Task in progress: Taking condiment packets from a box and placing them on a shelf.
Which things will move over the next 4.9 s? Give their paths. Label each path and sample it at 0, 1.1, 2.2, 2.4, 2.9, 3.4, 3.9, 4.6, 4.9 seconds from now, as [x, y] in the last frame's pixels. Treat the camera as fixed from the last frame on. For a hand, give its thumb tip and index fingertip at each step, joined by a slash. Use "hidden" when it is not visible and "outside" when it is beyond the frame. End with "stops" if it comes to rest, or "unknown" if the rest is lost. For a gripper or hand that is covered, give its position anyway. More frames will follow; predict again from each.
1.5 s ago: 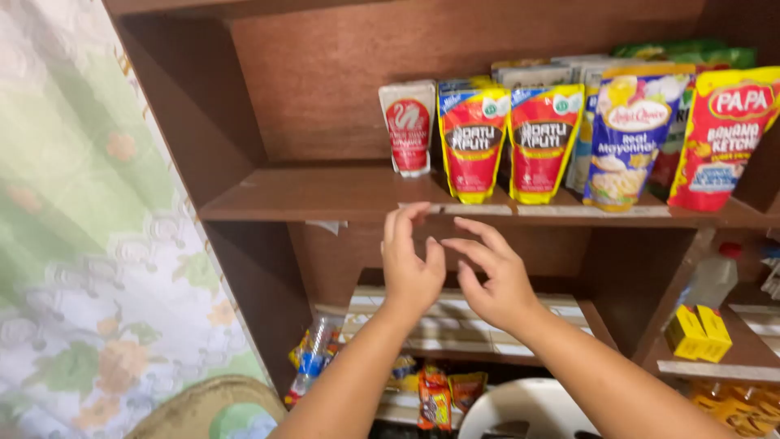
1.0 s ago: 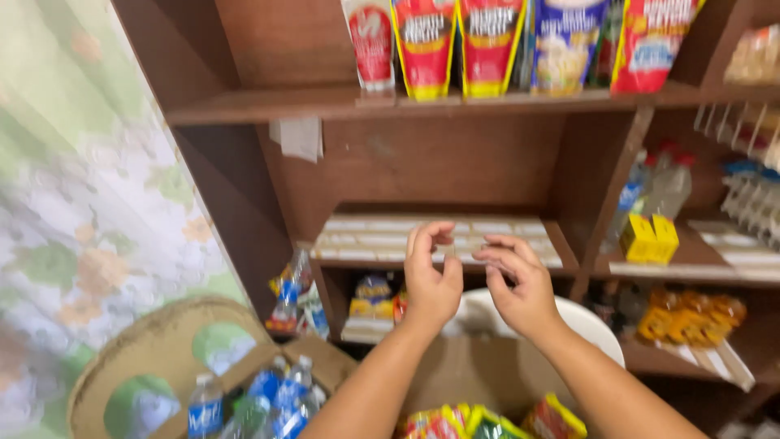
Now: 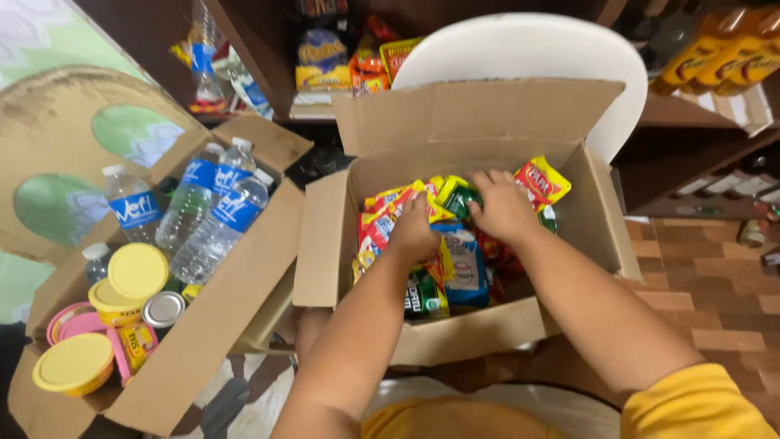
green Datu Puti vinegar pouch: [457, 198] [473, 223] [456, 212] [449, 199] [461, 207] [463, 223] [461, 212] [458, 204] [459, 204]
left hand: [432, 231]/[422, 191] [468, 230]/[467, 214] [435, 202]/[429, 193] [417, 191]/[409, 185] [408, 182]/[411, 194] [463, 226]/[454, 188] [438, 189]/[448, 186] [431, 185]/[440, 181] [430, 185]/[441, 184]
right hand: [471, 206]/[471, 174] [490, 212]/[492, 206] [479, 214]/[503, 159] [486, 203]/[482, 202] [504, 184]/[506, 187] [481, 211]/[483, 207] [523, 173]/[518, 159] [488, 195]/[489, 188] [492, 193]/[492, 187]

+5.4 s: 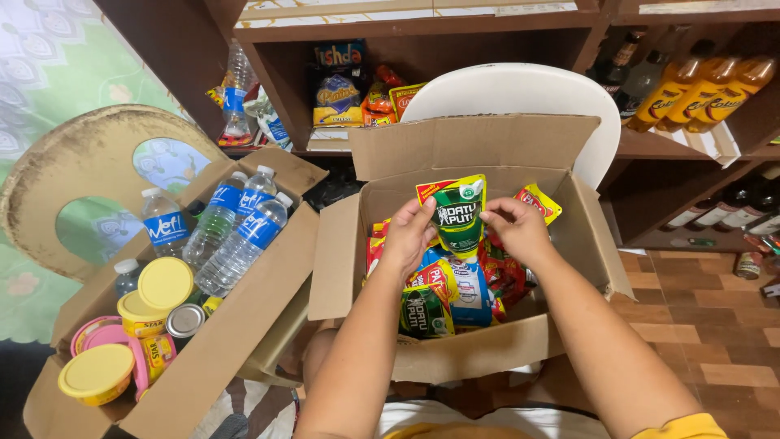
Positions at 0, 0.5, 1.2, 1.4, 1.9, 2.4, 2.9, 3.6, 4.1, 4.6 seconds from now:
green Datu Puti vinegar pouch: [455, 216] [471, 202] [460, 213] [461, 211] [468, 186] outside outside outside outside outside
left hand: [430, 200]/[438, 199] [462, 222]/[454, 197] [431, 189]/[432, 184] [432, 188]/[432, 184] [460, 212]/[453, 198] [402, 7]/outside outside outside outside outside
right hand: [483, 215]/[482, 211] [500, 201]/[497, 199] [488, 213]/[483, 212] [490, 210]/[484, 208] [499, 186]/[493, 181] outside outside outside outside outside

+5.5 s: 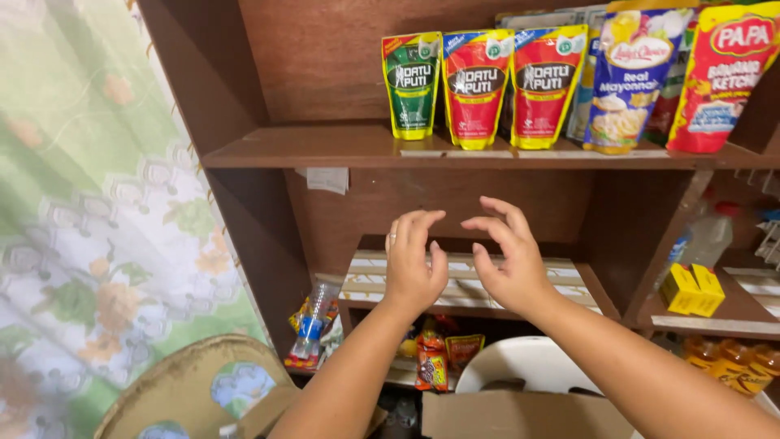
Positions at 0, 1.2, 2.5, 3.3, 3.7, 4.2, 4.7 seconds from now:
left hand: [436, 247]/[438, 212] outside outside outside outside outside outside
right hand: [477, 249]/[468, 226] outside outside outside outside outside outside

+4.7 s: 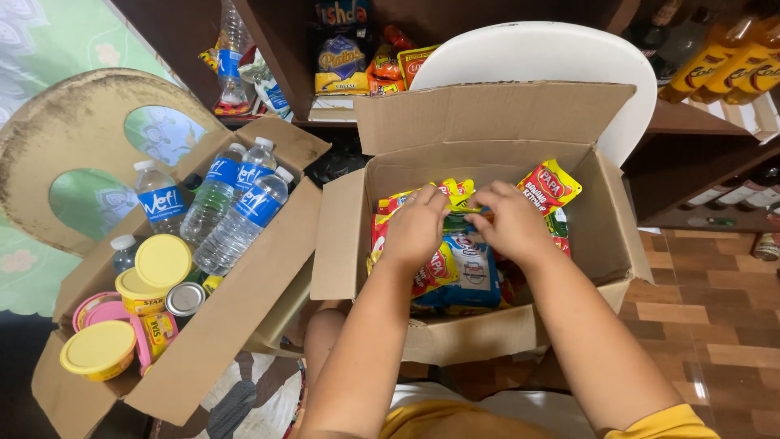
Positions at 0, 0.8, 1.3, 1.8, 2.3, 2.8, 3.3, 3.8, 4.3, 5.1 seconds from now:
green Datu Puti vinegar pouch: [459, 219] [458, 216] [462, 197] [459, 188] [455, 211] [470, 209] [465, 212] [470, 176] [423, 48] hidden
left hand: [446, 213]/[443, 203] [442, 208]/[444, 199] [426, 186]/[406, 166] [426, 181]/[429, 180] [455, 205]/[450, 198] [443, 191]/[443, 187] [437, 188]/[433, 185] [473, 210]/[464, 183] [432, 118]/[423, 83] unknown
right hand: [469, 223]/[471, 207] [465, 220]/[476, 212] [480, 190]/[486, 182] [509, 176]/[503, 181] [466, 206]/[466, 179] [492, 185]/[490, 180] [494, 184]/[488, 179] [514, 138]/[500, 134] [464, 112]/[469, 66] unknown

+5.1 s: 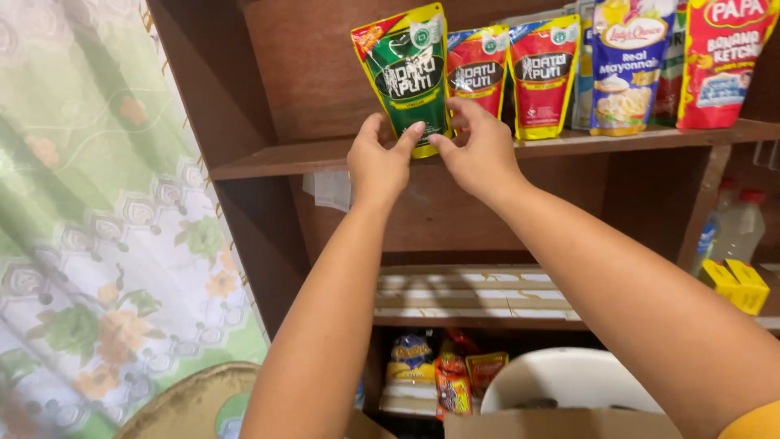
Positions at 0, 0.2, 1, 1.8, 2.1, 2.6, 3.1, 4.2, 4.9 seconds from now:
green Datu Puti vinegar pouch: [407, 80] [404, 88] [405, 93] [408, 93] [409, 94] [422, 111] [422, 111] hidden hidden
left hand: [420, 124]/[393, 119] [416, 126]/[392, 122] [412, 144]/[391, 143] [409, 145]/[392, 139] [410, 140]/[383, 127] [454, 274]/[435, 217] outside/[509, 379] outside outside
right hand: [431, 139]/[449, 100] [425, 138]/[438, 106] [427, 145]/[438, 131] [427, 146]/[435, 141] [431, 147]/[440, 143] [476, 251]/[468, 210] [591, 435]/[572, 399] outside outside

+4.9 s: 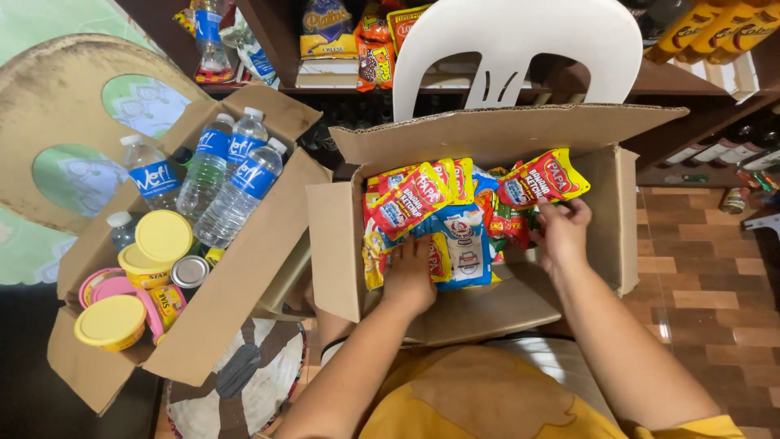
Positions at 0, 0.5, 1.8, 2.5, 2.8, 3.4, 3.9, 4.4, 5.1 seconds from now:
red and yellow Papa banana ketchup pouch: [541, 180] [522, 185] [465, 189] [460, 185] [463, 186] [431, 174] [456, 179] [455, 181] [442, 176]
strip of red and yellow ketchup sachets: [406, 213] [399, 202] [378, 194] stops
left hand: [428, 285]/[423, 235] [418, 225]/[410, 203] [447, 185]/[449, 163] [441, 183]/[438, 176] [446, 189]/[443, 178] [407, 156]/[420, 148] [435, 164]/[447, 154] [431, 160]/[444, 150] [415, 162]/[428, 153]
right hand: [545, 199]/[571, 198] [550, 180]/[544, 175] [458, 184]/[462, 169] [471, 183]/[468, 174] [475, 182]/[471, 173] [477, 193]/[461, 179] [480, 161]/[477, 157] [486, 158]/[481, 151] [465, 157]/[458, 150]

